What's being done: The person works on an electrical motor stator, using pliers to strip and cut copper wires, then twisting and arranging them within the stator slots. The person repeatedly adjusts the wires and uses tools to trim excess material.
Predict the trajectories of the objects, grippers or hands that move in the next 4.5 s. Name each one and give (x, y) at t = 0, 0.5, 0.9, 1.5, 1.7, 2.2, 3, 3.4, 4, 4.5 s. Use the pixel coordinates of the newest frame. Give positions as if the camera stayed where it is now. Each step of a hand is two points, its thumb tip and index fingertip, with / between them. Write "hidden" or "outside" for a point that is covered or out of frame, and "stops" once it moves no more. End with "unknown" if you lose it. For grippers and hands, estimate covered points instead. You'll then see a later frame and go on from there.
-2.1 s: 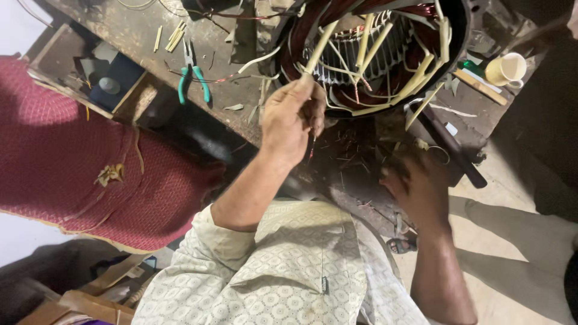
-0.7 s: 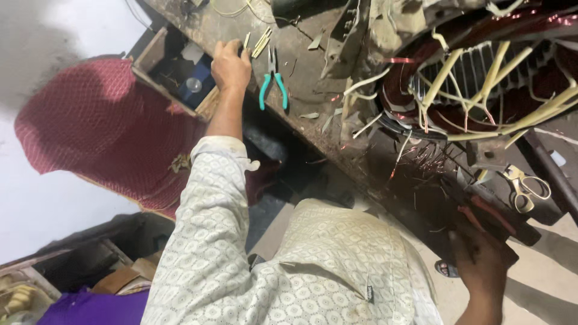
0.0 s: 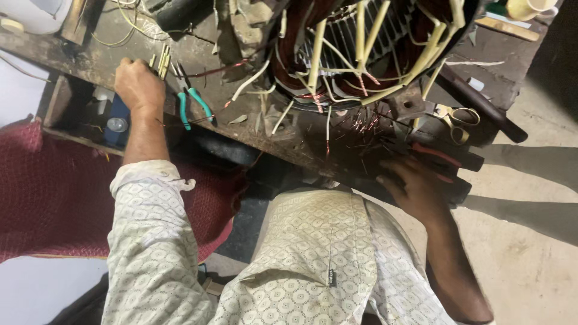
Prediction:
short cream insulation sleeve: (152, 61) (122, 58) (194, 78) (315, 113) (360, 126) (362, 105) (357, 103) (356, 99) (354, 90) (350, 89)
left hand: (147, 62)/(146, 61) (125, 43)/(116, 42) (192, 107)/(186, 102) (322, 146)/(316, 130) (341, 118)/(346, 106) (347, 78)/(359, 84) (342, 84)/(353, 85) (341, 83)/(352, 82) (344, 77)/(352, 77) (342, 78)/(348, 74)
right hand: (380, 179)/(383, 163) (392, 182)/(394, 163) (373, 164)/(372, 149) (340, 150)/(334, 135) (364, 138)/(368, 131) (366, 120)/(371, 115) (365, 122)/(371, 118) (360, 112)/(365, 115) (356, 100)/(361, 101) (349, 108)/(359, 101)

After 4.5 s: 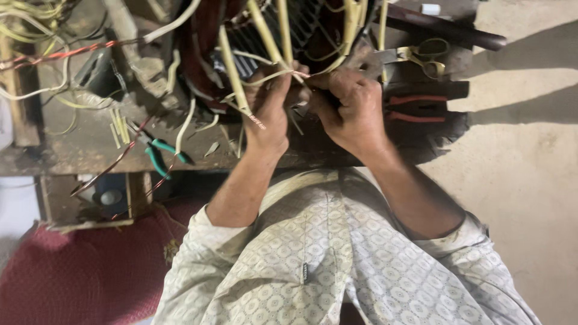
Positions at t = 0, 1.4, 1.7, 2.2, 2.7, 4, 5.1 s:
brass-handled scissors: (404, 54) (422, 62) (458, 75) (365, 78) (400, 86) (374, 83) hidden
short cream insulation sleeve: hidden (109, 135) (109, 135) (109, 135) (109, 135) (109, 135) (274, 133)
left hand: (287, 72)/(292, 64) (297, 87)/(292, 81) (311, 93)/(307, 85) (312, 90)/(311, 85) (312, 106)/(307, 101) (122, 148)/(114, 147) (280, 149)/(269, 145)
right hand: (309, 97)/(315, 86) (432, 89)/(451, 66) (467, 109)/(472, 74) (391, 116)/(402, 81) (428, 116)/(431, 90) (396, 94)/(397, 79) (339, 126)/(335, 108)

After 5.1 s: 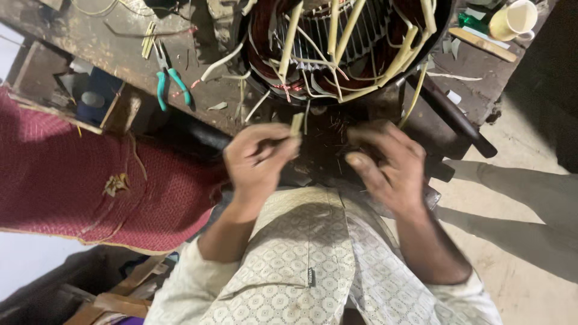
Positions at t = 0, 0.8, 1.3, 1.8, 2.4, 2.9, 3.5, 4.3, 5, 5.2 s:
short cream insulation sleeve: (296, 125) (357, 84) (357, 84) (357, 81) (359, 83) (352, 82) (358, 83) (354, 82) stops
left hand: (294, 140)/(287, 132) (332, 64)/(349, 64) (333, 67)/(347, 63) (336, 66)/(347, 60) (336, 69)/(347, 64) (335, 72)/(341, 65) (335, 71)/(341, 63) (331, 68)/(337, 62) (329, 70)/(342, 64) (332, 71)/(344, 67)
right hand: (352, 149)/(356, 133) (362, 95)/(367, 84) (360, 93)/(365, 86) (360, 83)/(366, 80) (363, 85)/(363, 90) (362, 82)/(358, 90) (357, 78)/(365, 75) (353, 84)/(363, 79) (355, 87)/(363, 83) (359, 88)/(364, 85)

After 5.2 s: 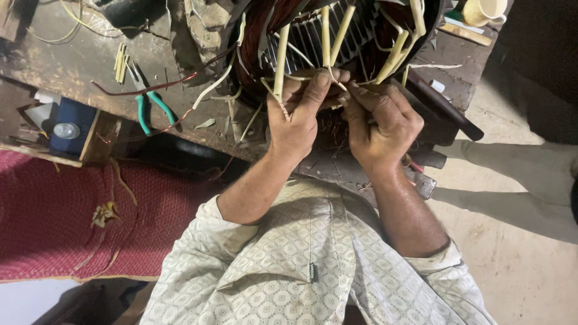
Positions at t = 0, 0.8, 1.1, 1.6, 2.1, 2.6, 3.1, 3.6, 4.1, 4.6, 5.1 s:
brass-handled scissors: (409, 151) (409, 151) (409, 151) (382, 137) (379, 135) (398, 139) (449, 114) (414, 90) (415, 94) (389, 149) (376, 151)
short cream insulation sleeve: (341, 86) (334, 83) (330, 82) (345, 100) (318, 75) (330, 77) (333, 76) (335, 73) (334, 73) (329, 88) (329, 88)
left hand: (321, 80)/(332, 74) (315, 78)/(324, 73) (302, 76)/(309, 72) (329, 103)/(332, 91) (314, 79)/(312, 66) (323, 87)/(325, 74) (330, 89)/(335, 79) (332, 90)/(336, 81) (324, 86)/(325, 80) (145, 105)/(148, 106) (122, 70)/(116, 68)
right hand: (349, 93)/(354, 89) (336, 85)/(346, 86) (326, 93)/(336, 82) (404, 155)/(398, 140) (380, 145)/(379, 136) (407, 151)/(418, 141) (450, 159)/(464, 132) (432, 119)/(442, 100) (422, 125)/(436, 112) (397, 176)/(402, 166) (382, 171)/(392, 162)

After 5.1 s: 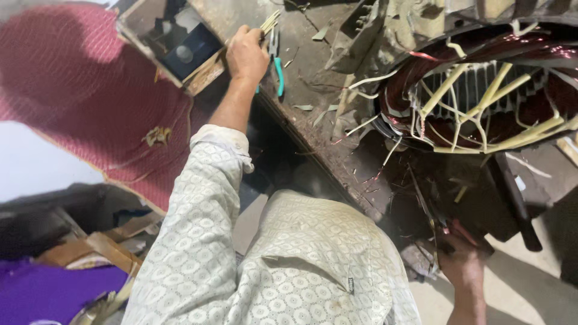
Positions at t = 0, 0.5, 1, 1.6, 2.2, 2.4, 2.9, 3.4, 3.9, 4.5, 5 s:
brass-handled scissors: (429, 217) (421, 208) (428, 208) (464, 223) stops
short cream insulation sleeve: hidden hidden hidden (373, 165) (422, 159) (422, 164) (420, 168) (421, 164) (425, 163) (424, 163) (426, 147)
left hand: (267, 36)/(263, 33) (264, 30)/(259, 26) (261, 30)/(251, 27) (362, 167)/(366, 161) (415, 125)/(422, 138) (415, 127)/(421, 139) (414, 127)/(423, 142) (416, 128)/(421, 143) (419, 135)/(425, 144) stops
right hand: (426, 238)/(440, 235) (427, 236)/(436, 229) (418, 224)/(431, 213) (380, 168)/(384, 162) (420, 169)/(429, 172) (420, 173)/(430, 177) (417, 176)/(426, 181) (419, 171)/(432, 175) (420, 169)/(432, 174) (423, 168)/(431, 172) (424, 154)/(431, 160)

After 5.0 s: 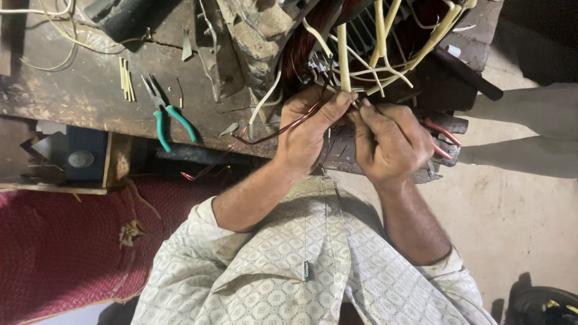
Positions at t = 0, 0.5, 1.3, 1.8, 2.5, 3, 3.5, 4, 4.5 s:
brass-handled scissors: (431, 145) (431, 145) (431, 145) (414, 133) (362, 145) (350, 133) (342, 127) (382, 144) (386, 124)
red-handled pliers: (437, 137) (437, 137) (437, 137) (418, 120) (423, 127) (423, 127) (423, 127) (423, 127) hidden
short cream insulation sleeve: (355, 102) (353, 104) (353, 116) (327, 111) (325, 108) (328, 111) (340, 114) stops
left hand: (340, 99)/(350, 95) (339, 95)/(348, 93) (341, 120)/(336, 112) (300, 112)/(294, 105) (297, 113)/(292, 112) (304, 116)/(303, 109) (302, 116)/(295, 111) (112, 110)/(93, 106) (300, 128)/(287, 113)
right hand: (358, 108)/(367, 110) (355, 111)/(367, 114) (419, 157)/(418, 143) (406, 143)/(410, 130) (355, 167)/(357, 140) (349, 158)/(355, 137) (342, 161)/(362, 138) (387, 158)/(399, 150) (398, 130)/(394, 117)

